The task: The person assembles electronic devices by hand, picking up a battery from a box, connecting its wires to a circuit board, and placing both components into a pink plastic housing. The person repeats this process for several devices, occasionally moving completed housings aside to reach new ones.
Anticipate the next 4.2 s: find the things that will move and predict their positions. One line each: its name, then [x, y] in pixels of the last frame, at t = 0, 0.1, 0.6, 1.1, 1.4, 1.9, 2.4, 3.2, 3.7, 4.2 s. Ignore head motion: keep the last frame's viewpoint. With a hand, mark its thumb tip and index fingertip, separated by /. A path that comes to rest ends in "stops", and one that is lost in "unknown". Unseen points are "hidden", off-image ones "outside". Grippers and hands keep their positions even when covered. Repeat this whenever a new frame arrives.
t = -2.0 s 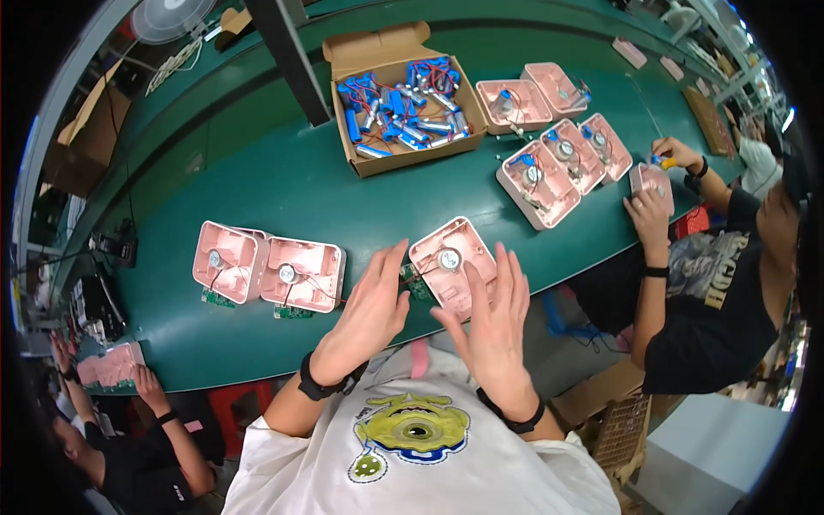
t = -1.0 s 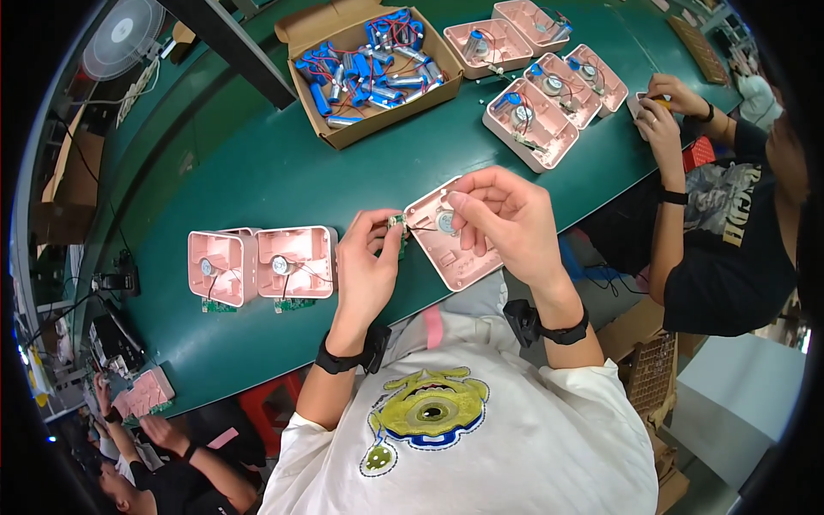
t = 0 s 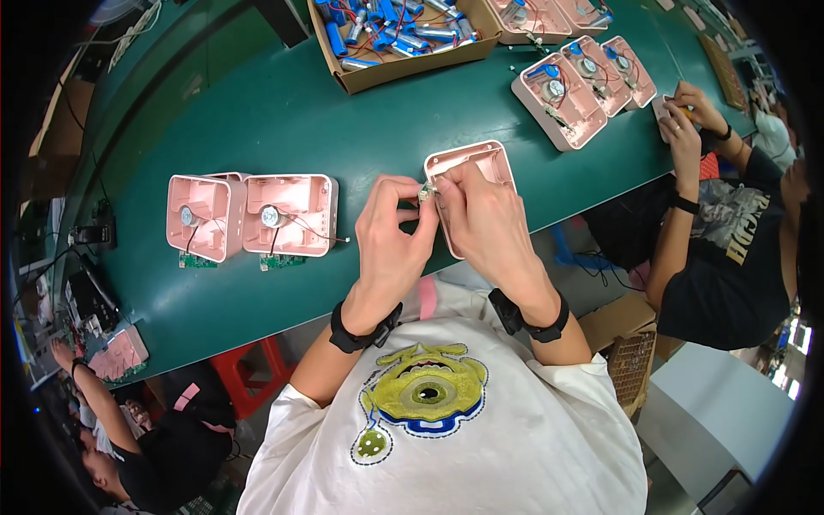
blue battery with wires: hidden hidden hidden hidden hidden hidden [432, 19] [485, 189] [483, 142] [480, 158]
right hand: [444, 185]/[450, 186] [443, 187]/[449, 187] [448, 195]/[452, 189] [453, 194]/[455, 194] [453, 193]/[457, 193] [468, 32]/[483, 34] [425, 3]/[430, 13] [506, 114]/[497, 107] [471, 183]/[477, 177] [454, 197]/[457, 192]

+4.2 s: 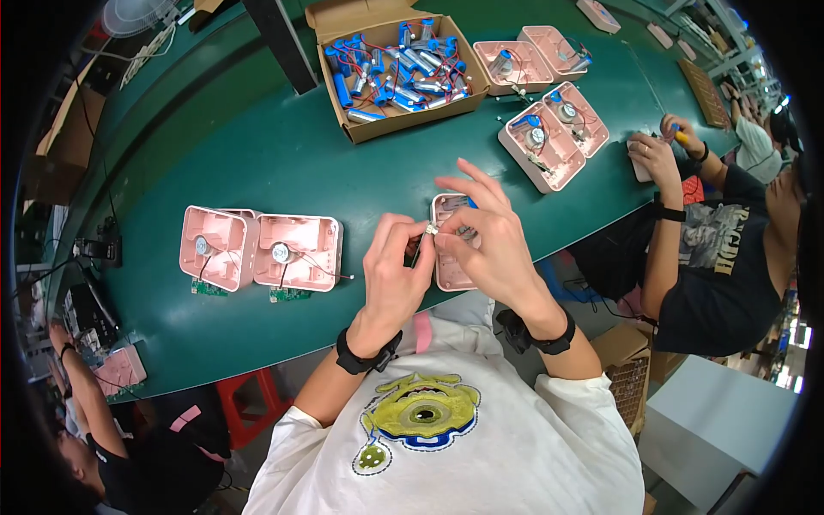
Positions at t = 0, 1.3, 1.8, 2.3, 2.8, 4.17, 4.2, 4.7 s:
green circuit board: [429, 232] [483, 221] stops
blue battery with wires: [470, 205] [492, 170] stops
pink plastic housing with speaker: [297, 252] [300, 249] [308, 261] [390, 280] [403, 264] stops
green circuit board: [290, 295] [290, 295] [290, 295] [339, 270] [360, 236] [377, 254] [377, 254] [384, 256]
left hand: [427, 237]/[422, 228] [337, 293]/[331, 276] [297, 320]/[272, 306] [348, 277]/[336, 261] [363, 246]/[361, 233] [372, 264]/[370, 244] stops
right hand: [448, 239]/[450, 235] [427, 279]/[390, 245] [346, 300]/[309, 296] [384, 232]/[384, 227] [422, 227]/[413, 222] [395, 254]/[400, 254] stops

